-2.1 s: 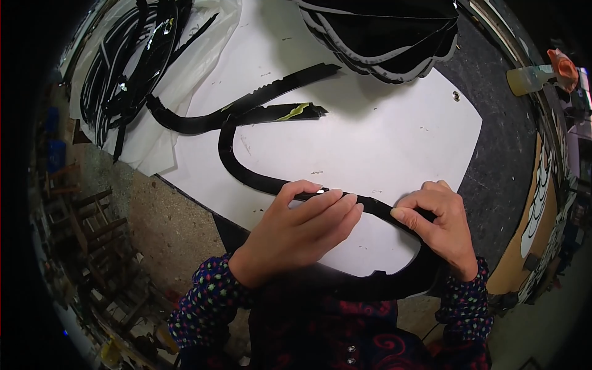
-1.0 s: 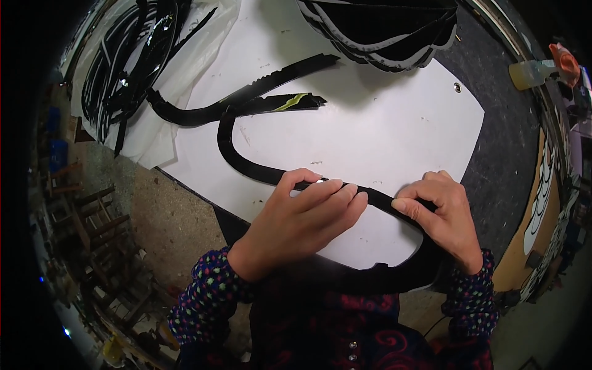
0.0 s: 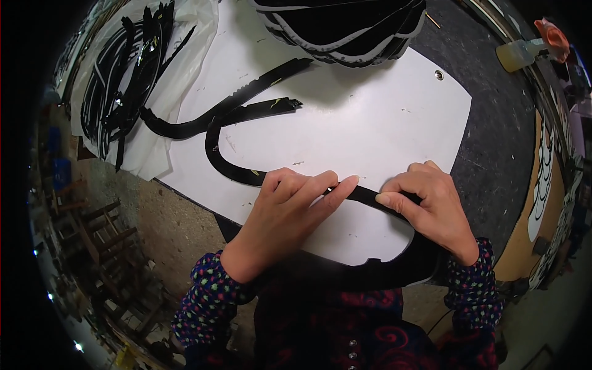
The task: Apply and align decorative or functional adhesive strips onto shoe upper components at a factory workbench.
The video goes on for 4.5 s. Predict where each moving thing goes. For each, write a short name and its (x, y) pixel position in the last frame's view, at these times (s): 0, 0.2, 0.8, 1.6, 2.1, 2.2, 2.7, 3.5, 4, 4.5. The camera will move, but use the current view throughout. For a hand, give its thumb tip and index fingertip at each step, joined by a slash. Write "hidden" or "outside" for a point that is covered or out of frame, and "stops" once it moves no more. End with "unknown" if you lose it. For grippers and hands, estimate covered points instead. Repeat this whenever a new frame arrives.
black J-shaped glossy strip: (240, 175) (241, 174) (245, 174) (247, 173) (247, 173) (247, 174) (258, 167) (263, 175) (259, 174) (207, 177)
black curved shoe upper panel: (419, 257) (419, 257) (419, 257) (421, 259) (422, 259) (422, 260) (402, 266) (402, 266) (412, 262) (436, 312)
left hand: (317, 204)/(352, 181) (319, 204)/(351, 180) (317, 203)/(341, 183) (323, 205)/(351, 184) (326, 207)/(352, 187) (324, 210)/(350, 187) (323, 206)/(339, 188) (260, 180)/(261, 164) (244, 143)/(222, 116) (173, 138)/(139, 102)

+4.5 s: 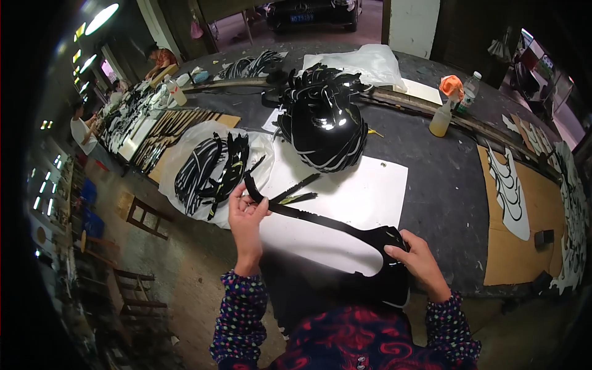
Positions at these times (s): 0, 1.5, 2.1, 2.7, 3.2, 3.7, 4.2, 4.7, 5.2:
black V-shaped glossy strip with yellow marks: (277, 199) (262, 208) (270, 224) stops
black curved shoe upper panel: hidden (520, 215) (408, 248) (381, 246) (375, 246) stops
left hand: (265, 199)/(247, 183) (290, 212)/(292, 199) (310, 242)/(319, 227) (321, 245)/(325, 236) stops
right hand: (387, 245)/(399, 247) (519, 222)/(523, 215) (395, 231)/(396, 232) (359, 226)/(358, 220) (350, 227)/(354, 226) stops

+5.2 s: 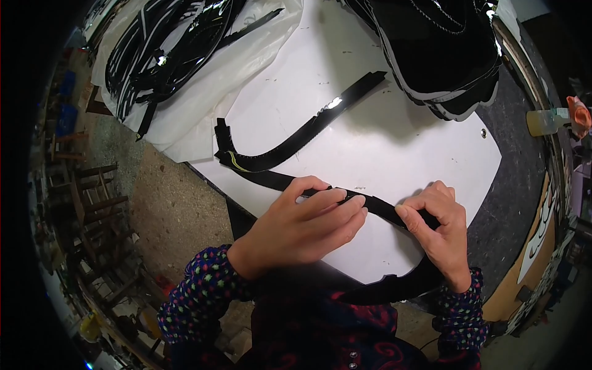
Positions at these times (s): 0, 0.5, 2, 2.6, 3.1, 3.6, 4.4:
black curved shoe upper panel: (427, 275) (427, 275) (426, 277) (427, 279) (428, 283) (428, 287) (418, 279)
left hand: (341, 219)/(359, 216) (341, 221)/(360, 216) (338, 219)/(351, 219) (340, 217)/(352, 215) (341, 216)/(369, 206) (341, 219)/(364, 204) (333, 210)/(352, 205)

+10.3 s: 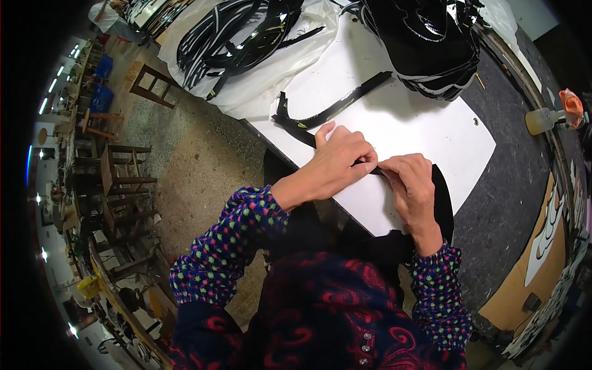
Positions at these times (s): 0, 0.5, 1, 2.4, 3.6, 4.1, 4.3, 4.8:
black curved shoe upper panel: (444, 219) (444, 220) (443, 221) (430, 240) (434, 220) (434, 220) (431, 227) (427, 227)
left hand: (370, 168)/(368, 166) (368, 167)/(369, 166) (363, 165)/(366, 163) (352, 178)/(368, 166) (358, 187)/(376, 173) stops
right hand: (385, 173)/(384, 164) (389, 167)/(388, 158) (384, 164)/(384, 161) (388, 166)/(388, 155) (389, 164)/(390, 159) (392, 171)/(393, 163) (394, 172)/(393, 161) (406, 160)/(404, 156)

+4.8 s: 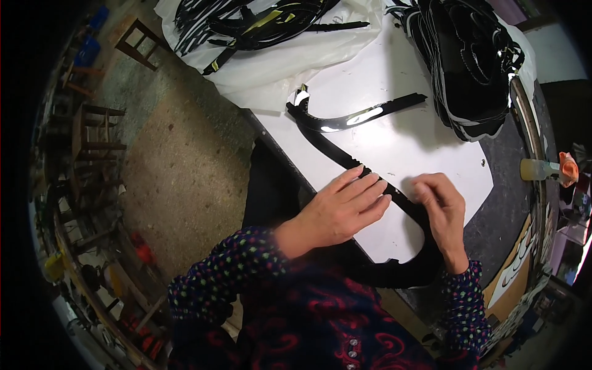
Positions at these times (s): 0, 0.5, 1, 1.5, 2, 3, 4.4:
black V-shaped glossy strip with yellow marks: (313, 128) (312, 128) (311, 127) (318, 130) (320, 130) hidden (501, 33)
black curved shoe upper panel: (432, 255) (432, 255) (432, 255) (432, 255) (425, 264) (495, 109) (454, 81)
left hand: (368, 209)/(386, 198) (365, 208)/(385, 198) (366, 203)/(376, 196) (317, 196)/(332, 193) (314, 218)/(318, 210) unknown
right hand: (416, 188)/(415, 183) (408, 161)/(411, 152) (393, 146)/(395, 118) (436, 152)/(438, 136) (429, 226)/(442, 224) (514, 98)/(508, 96) (499, 182)/(522, 175)

